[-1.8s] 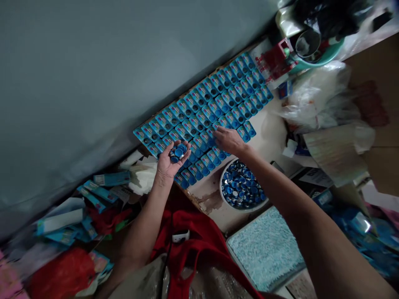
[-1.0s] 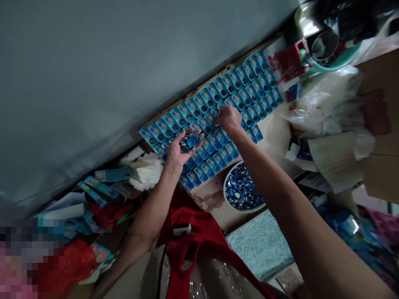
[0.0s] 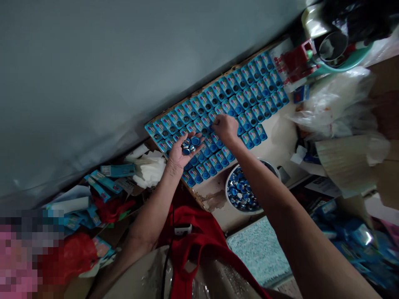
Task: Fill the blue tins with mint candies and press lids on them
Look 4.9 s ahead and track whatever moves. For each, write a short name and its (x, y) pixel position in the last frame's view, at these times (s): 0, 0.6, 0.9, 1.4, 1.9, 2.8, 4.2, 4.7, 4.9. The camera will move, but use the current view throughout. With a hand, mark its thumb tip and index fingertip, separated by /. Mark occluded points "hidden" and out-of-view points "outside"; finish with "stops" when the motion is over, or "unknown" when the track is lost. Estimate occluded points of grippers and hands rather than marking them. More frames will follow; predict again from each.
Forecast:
handful of blue round lids: (190, 145) (191, 149) (195, 149) (188, 145) (187, 151) (178, 145) (174, 160) (165, 157) (164, 157)
blue round lid: hidden hidden (203, 142) (208, 128) hidden hidden hidden hidden hidden
left hand: (187, 134)/(192, 134) (190, 137)/(195, 133) (191, 139)/(197, 136) (184, 134)/(190, 132) (184, 140)/(190, 138) (173, 135)/(179, 132) (175, 147)/(176, 148) (160, 147)/(168, 141) (161, 148)/(169, 140)
right hand: (215, 127)/(214, 126) (202, 139)/(200, 138) (206, 141)/(204, 143) (208, 130)/(208, 128) (197, 145)/(197, 146) (201, 132)/(203, 128) (182, 154)/(177, 154) (189, 144)/(188, 142) (188, 145)/(189, 139)

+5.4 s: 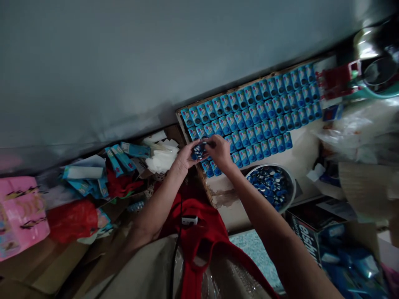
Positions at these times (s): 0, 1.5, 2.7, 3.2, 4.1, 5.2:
handful of blue round lids: (198, 151) (183, 145) (205, 132) (188, 134) (176, 134) (185, 130)
left hand: (199, 140)/(204, 139) (181, 139)/(186, 132) (213, 127)/(213, 127) (191, 121)/(191, 126) (181, 124)/(177, 128) (189, 121)/(188, 122)
right hand: (207, 145)/(203, 143) (201, 139)/(199, 138) (209, 126)/(207, 127) (189, 123)/(186, 122) (192, 123)/(192, 116) (199, 120)/(199, 114)

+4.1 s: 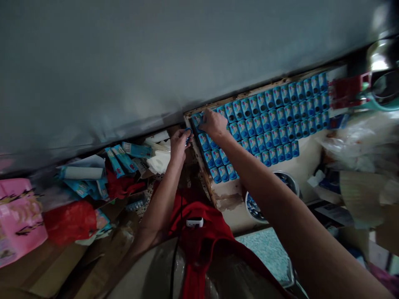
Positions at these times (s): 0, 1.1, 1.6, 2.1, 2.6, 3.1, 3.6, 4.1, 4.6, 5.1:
handful of blue round lids: (188, 140) (198, 136) (209, 136) (202, 130) (202, 136) (213, 137) (207, 130) (218, 131) (214, 127) (217, 124)
left hand: (193, 130)/(189, 134) (202, 128)/(201, 128) (215, 125)/(208, 129) (209, 116)/(204, 121) (211, 125)/(203, 129) (219, 125)/(217, 128) (210, 128)/(214, 121) (229, 132)/(224, 130) (220, 123)/(216, 120) (224, 118)/(220, 118)
right hand: (202, 128)/(203, 121) (210, 126)/(210, 119) (214, 129)/(211, 128) (219, 122)/(216, 117) (215, 121)/(215, 114) (225, 127)/(220, 124) (223, 122)/(225, 114) (228, 126)/(224, 127) (234, 115)/(228, 116) (228, 119)/(229, 115)

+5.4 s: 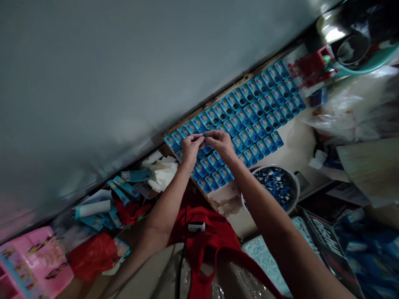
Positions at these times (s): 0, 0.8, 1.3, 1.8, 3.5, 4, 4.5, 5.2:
handful of blue round lids: (199, 141) (196, 136) (195, 134) (194, 132) hidden hidden hidden hidden
handful of blue round lids: hidden hidden hidden hidden hidden hidden (267, 178) (236, 157)
blue round lid: (205, 140) (206, 128) hidden hidden hidden hidden hidden hidden
left hand: (204, 137)/(202, 135) (202, 139)/(198, 124) (205, 143)/(211, 124) (197, 135)/(199, 123) (269, 177)/(270, 168) unknown
right hand: (204, 138)/(202, 136) (203, 128)/(206, 125) (209, 129)/(213, 130) (214, 115)/(217, 115) (278, 177)/(278, 176) (269, 180)/(270, 178) (295, 184)/(281, 185) (237, 117)/(236, 116)

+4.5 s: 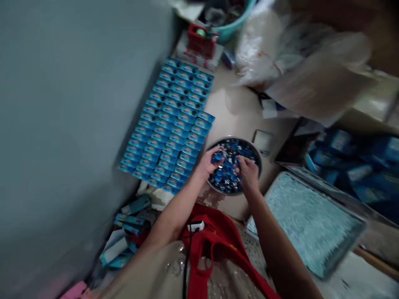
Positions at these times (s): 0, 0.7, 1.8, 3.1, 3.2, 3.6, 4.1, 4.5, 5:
handful of blue round lids: (218, 158) (171, 158) (151, 144) (159, 144) (161, 144) (152, 138) (148, 133) (160, 128) (184, 121)
blue round lid: hidden hidden hidden hidden hidden (158, 106) (155, 93) hidden hidden
left hand: (219, 146)/(219, 146) (169, 147)/(173, 147) (150, 136)/(149, 134) (158, 133)/(159, 135) (160, 132)/(160, 135) (150, 125)/(152, 129) (147, 122)/(149, 126) (161, 114)/(161, 120) (190, 105)/(186, 112)
right hand: (235, 153)/(233, 158) (158, 125)/(157, 124) (153, 139)/(149, 140) (160, 140)/(155, 137) (163, 140)/(159, 140) (160, 108)/(157, 107) (159, 106)/(156, 100) (162, 120)/(158, 123) (186, 117)/(184, 113)

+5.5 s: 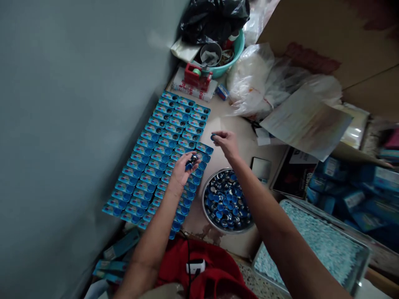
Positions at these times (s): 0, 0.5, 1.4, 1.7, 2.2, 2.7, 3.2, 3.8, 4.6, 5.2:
handful of blue round lids: (192, 161) (185, 139) (192, 135) (191, 138) (189, 130) (186, 130) (186, 138) (183, 146) (177, 142) (180, 155)
blue round lid: (213, 137) (208, 112) hidden hidden hidden hidden hidden hidden hidden hidden
blue round lid: hidden hidden hidden hidden hidden (190, 125) (201, 128) hidden hidden hidden
left hand: (194, 153)/(195, 154) (185, 128)/(190, 129) (194, 123)/(193, 125) (197, 127)/(195, 130) (192, 124)/(193, 126) (195, 127)/(189, 127) (187, 128)/(193, 124) (185, 133)/(190, 134) (177, 123)/(186, 129) (180, 142)/(188, 141)
right hand: (212, 138)/(211, 136) (208, 113)/(208, 110) (200, 132)/(192, 129) (198, 134)/(191, 137) (206, 119)/(204, 117) (192, 126)/(192, 125) (204, 125)/(202, 124) (191, 144)/(182, 145) (201, 133)/(203, 128) (188, 156)/(181, 153)

